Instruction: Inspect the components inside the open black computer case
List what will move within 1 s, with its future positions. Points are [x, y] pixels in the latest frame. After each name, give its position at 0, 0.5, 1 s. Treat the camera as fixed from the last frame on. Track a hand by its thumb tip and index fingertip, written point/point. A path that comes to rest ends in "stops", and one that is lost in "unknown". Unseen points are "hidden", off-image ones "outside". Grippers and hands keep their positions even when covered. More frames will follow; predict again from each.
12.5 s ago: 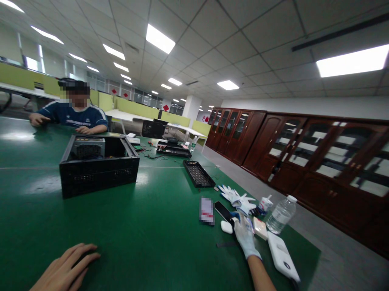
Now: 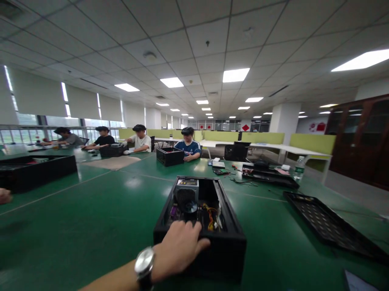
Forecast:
open black computer case: [199, 226] [175, 269] [175, 269]
left hand: [207, 240]/[197, 235] outside/[191, 267] outside/[191, 272]

